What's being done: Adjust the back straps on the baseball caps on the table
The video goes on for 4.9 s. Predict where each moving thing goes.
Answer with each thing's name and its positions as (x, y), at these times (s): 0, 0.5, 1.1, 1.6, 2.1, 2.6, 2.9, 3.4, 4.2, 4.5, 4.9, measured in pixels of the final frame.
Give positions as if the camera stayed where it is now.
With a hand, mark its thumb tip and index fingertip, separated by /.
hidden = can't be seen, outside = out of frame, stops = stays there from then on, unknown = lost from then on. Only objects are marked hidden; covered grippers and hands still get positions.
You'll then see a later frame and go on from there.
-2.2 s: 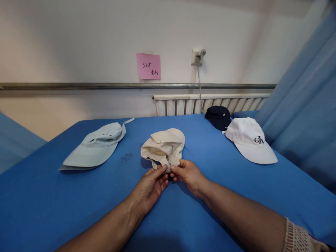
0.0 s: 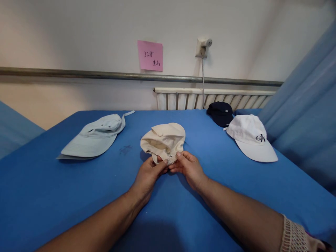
beige baseball cap: (164, 141) (162, 141) (162, 141) (162, 144) (161, 146) stops
left hand: (171, 160)/(167, 160) (163, 159)/(162, 155) (163, 156)/(163, 158) (168, 170)/(167, 161) (160, 159)/(161, 158) (164, 169)/(167, 159) (164, 166)/(167, 159) (163, 169)/(168, 160) (167, 164)/(168, 169) (168, 164)/(168, 170) (170, 172)/(171, 166)
right hand: (177, 152)/(175, 158) (174, 158)/(177, 155) (175, 160)/(171, 158) (172, 161)/(169, 159) (169, 172)/(169, 160) (173, 164)/(169, 165) (171, 171)/(170, 161) (174, 166)/(168, 164) (170, 163)/(173, 170) (171, 163)/(174, 170) (172, 163)/(176, 171)

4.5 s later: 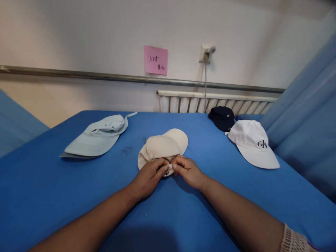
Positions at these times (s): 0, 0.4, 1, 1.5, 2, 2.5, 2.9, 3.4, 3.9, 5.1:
left hand: (170, 166)/(170, 172) (171, 174)/(172, 168) (159, 169)/(163, 170) (163, 168)/(166, 162) (167, 165)/(163, 165) (163, 161)/(158, 165) (165, 165)/(159, 164) (163, 161)/(157, 162) (165, 170)/(161, 172) (161, 173)/(162, 178)
right hand: (172, 165)/(176, 173) (173, 165)/(177, 173) (168, 172)/(170, 172) (170, 169)/(170, 169) (170, 171)/(168, 172) (171, 168)/(169, 169) (171, 168)/(169, 170) (174, 171)/(163, 167) (174, 174)/(168, 176) (176, 173)/(171, 174)

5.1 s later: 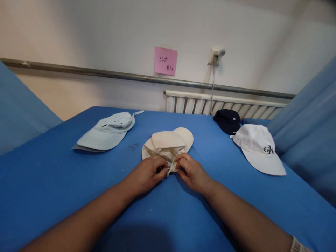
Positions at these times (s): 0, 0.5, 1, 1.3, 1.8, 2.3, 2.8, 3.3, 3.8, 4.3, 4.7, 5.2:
left hand: (167, 169)/(167, 175) (167, 171)/(166, 177) (169, 170)/(168, 175) (172, 171)/(173, 171) (171, 166)/(174, 161) (174, 171)/(177, 168) (174, 164)/(172, 162) stops
right hand: (181, 171)/(176, 171) (179, 171)/(175, 172) (180, 170)/(176, 171) (180, 168)/(176, 168) (178, 167)/(175, 166) (177, 165)/(176, 168) (180, 164)/(179, 161) (176, 168)/(174, 169) (179, 167)/(180, 168) (181, 163)/(181, 165) (179, 162)/(179, 159) (180, 164)/(177, 165)

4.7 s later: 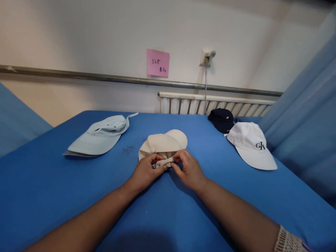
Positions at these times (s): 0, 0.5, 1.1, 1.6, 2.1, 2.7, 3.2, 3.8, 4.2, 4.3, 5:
beige baseball cap: (163, 147) (163, 147) (163, 148) (163, 148) (163, 149) (163, 149) (164, 149) (166, 150) (167, 151) stops
left hand: (168, 165)/(165, 163) (167, 168)/(167, 162) (166, 166)/(165, 163) (166, 167)/(166, 164) (166, 169)/(167, 166) (164, 169)/(166, 170) (160, 173)/(164, 171) (163, 178)/(167, 176) (157, 169)/(161, 170) (156, 168)/(159, 172) (163, 172)/(169, 169)
right hand: (174, 164)/(173, 161) (175, 166)/(172, 166) (176, 163)/(171, 159) (169, 170)/(172, 168) (172, 170)/(174, 170) (178, 168)/(176, 167) (181, 165)/(180, 164) (184, 167)/(179, 163) (175, 172)/(174, 173) (175, 172)/(174, 173) (179, 160)/(179, 159)

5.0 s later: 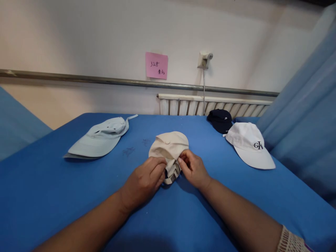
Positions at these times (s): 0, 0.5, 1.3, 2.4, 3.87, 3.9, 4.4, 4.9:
beige baseball cap: (169, 153) (170, 154) (170, 155) (166, 160) (165, 163) (166, 163) (173, 159) (172, 161)
left hand: (163, 172)/(169, 169) (166, 176)/(171, 175) (165, 174)/(171, 171) (153, 155)/(154, 157) (160, 163)/(159, 168) (160, 163)/(160, 168) (158, 161)/(160, 154) (158, 162)/(162, 159)
right hand: (179, 161)/(179, 160) (180, 161)/(180, 163) (183, 160)/(184, 163) (181, 161)/(180, 163) (173, 172)/(173, 169) (172, 173)/(173, 168) (187, 156)/(187, 158) (182, 162)/(183, 163)

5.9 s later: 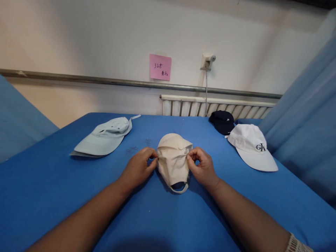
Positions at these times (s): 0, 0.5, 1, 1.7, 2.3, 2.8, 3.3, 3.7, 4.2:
beige baseball cap: (174, 160) (173, 159) (173, 160) (172, 160) (173, 161) (170, 163) (162, 173) (161, 174) (170, 144)
left hand: (158, 160)/(159, 160) (152, 156)/(153, 157) (154, 159)/(155, 160) (154, 159)/(154, 160) (154, 156)/(153, 158) (154, 154)/(153, 155) (152, 157)/(151, 154) (148, 148)/(145, 145) (137, 144)/(134, 142)
right hand: (189, 158)/(189, 160) (191, 155)/(191, 157) (188, 158)/(190, 162) (187, 163)/(188, 164) (192, 153)/(191, 149) (191, 154)/(190, 154) (193, 151)/(193, 155) (192, 154)/(194, 155) (204, 142)/(205, 144)

